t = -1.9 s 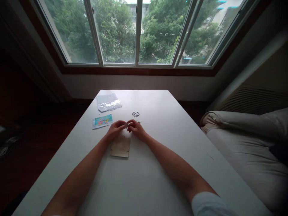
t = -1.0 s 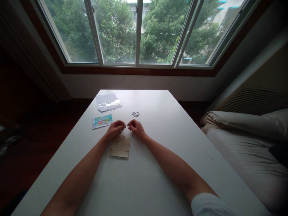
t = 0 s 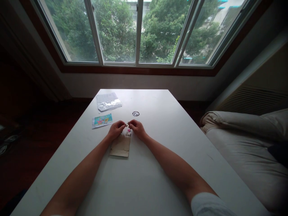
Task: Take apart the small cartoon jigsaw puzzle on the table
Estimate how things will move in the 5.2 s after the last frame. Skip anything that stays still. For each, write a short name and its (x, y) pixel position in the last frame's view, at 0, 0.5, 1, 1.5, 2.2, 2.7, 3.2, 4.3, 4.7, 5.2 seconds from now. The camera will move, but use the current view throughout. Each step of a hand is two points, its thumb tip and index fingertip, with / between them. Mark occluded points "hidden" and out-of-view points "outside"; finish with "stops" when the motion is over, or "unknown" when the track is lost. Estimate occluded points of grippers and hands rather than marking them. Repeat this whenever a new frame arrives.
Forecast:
left hand: (126, 126)/(126, 126) (119, 120)/(123, 122) (118, 120)/(122, 122) (126, 124)/(126, 124) (125, 124)/(125, 126) (125, 124)/(125, 126) (116, 120)/(118, 123) (126, 125)/(126, 126) stops
right hand: (129, 125)/(129, 125) (123, 134)/(124, 133) (124, 133)/(124, 134) (130, 124)/(130, 125) (129, 125)/(129, 126) (127, 126)/(127, 128) (122, 136)/(121, 131) (128, 125)/(128, 125) stops

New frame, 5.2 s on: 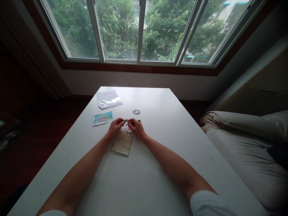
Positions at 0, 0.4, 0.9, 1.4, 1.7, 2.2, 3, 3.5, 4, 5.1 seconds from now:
small cartoon jigsaw puzzle: (122, 144) (122, 144) (122, 144) (122, 144) (119, 144) (121, 133) (126, 124) (127, 125) (125, 130) (126, 135)
left hand: (125, 122)/(126, 123) (127, 124)/(126, 124) (127, 124)/(126, 124) (118, 118)/(118, 120) (116, 117)/(116, 119) (118, 118)/(118, 119) (123, 121)/(123, 119) (123, 122)/(124, 118) (123, 121)/(124, 121) (127, 127)/(127, 127)
right hand: (129, 124)/(128, 123) (130, 123)/(130, 124) (132, 121)/(132, 123) (124, 131)/(125, 131) (116, 157)/(116, 140) (120, 137)/(120, 138) (134, 120)/(135, 118) (135, 119)/(135, 119) (131, 122)/(131, 123) (129, 125)/(128, 124)

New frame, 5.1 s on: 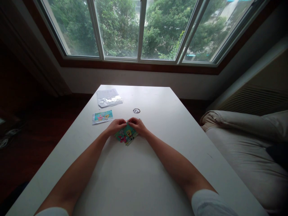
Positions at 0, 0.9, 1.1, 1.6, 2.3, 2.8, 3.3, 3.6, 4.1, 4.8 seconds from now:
left hand: (127, 125)/(127, 126) (126, 124)/(127, 125) (127, 124)/(127, 125) (126, 123)/(126, 125) (127, 123)/(127, 122) (126, 122)/(125, 122) (126, 122)/(126, 121) (126, 122)/(126, 122) (122, 121)/(124, 121) (125, 121)/(126, 122)
right hand: (129, 124)/(128, 123) (129, 123)/(129, 122) (128, 123)/(129, 123) (129, 123)/(128, 122) (129, 123)/(129, 120) (129, 123)/(129, 122) (129, 123)/(129, 122) (131, 122)/(131, 121) (130, 138)/(126, 130) (131, 126)/(132, 124)

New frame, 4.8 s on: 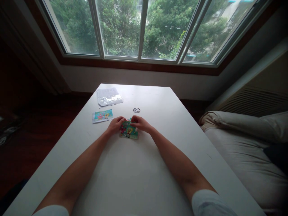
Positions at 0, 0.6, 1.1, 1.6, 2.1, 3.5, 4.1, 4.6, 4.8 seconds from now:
small cartoon jigsaw puzzle: (129, 130) (127, 123) (127, 123) (126, 123) (125, 122) (127, 124) stops
right hand: (131, 125)/(132, 123) (133, 119)/(133, 118) (134, 120)/(132, 118) (134, 120)/(133, 119) (132, 121)/(132, 120) (134, 118)/(135, 118) stops

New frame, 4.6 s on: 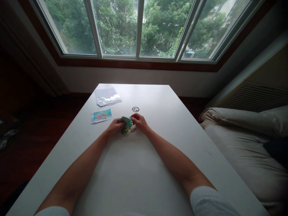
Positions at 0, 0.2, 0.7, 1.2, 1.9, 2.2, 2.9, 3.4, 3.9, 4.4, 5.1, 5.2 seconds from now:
small cartoon jigsaw puzzle: (126, 124) (126, 125) (127, 125) (126, 125) (126, 125) (126, 125) (122, 120) stops
left hand: (127, 123)/(128, 122) (127, 123)/(128, 122) (127, 123)/(129, 122) (127, 123)/(129, 121) (127, 123)/(129, 121) (127, 124)/(130, 121) (122, 118)/(123, 117) (124, 120)/(124, 117) (127, 122)/(127, 117) (127, 122)/(127, 118) stops
right hand: (131, 118)/(132, 119) (132, 118)/(133, 118) (132, 118)/(132, 118) (133, 118)/(131, 118) (131, 119)/(132, 119) (131, 119)/(131, 119) (135, 132)/(134, 129) (131, 125)/(132, 124) (129, 121)/(130, 122) stops

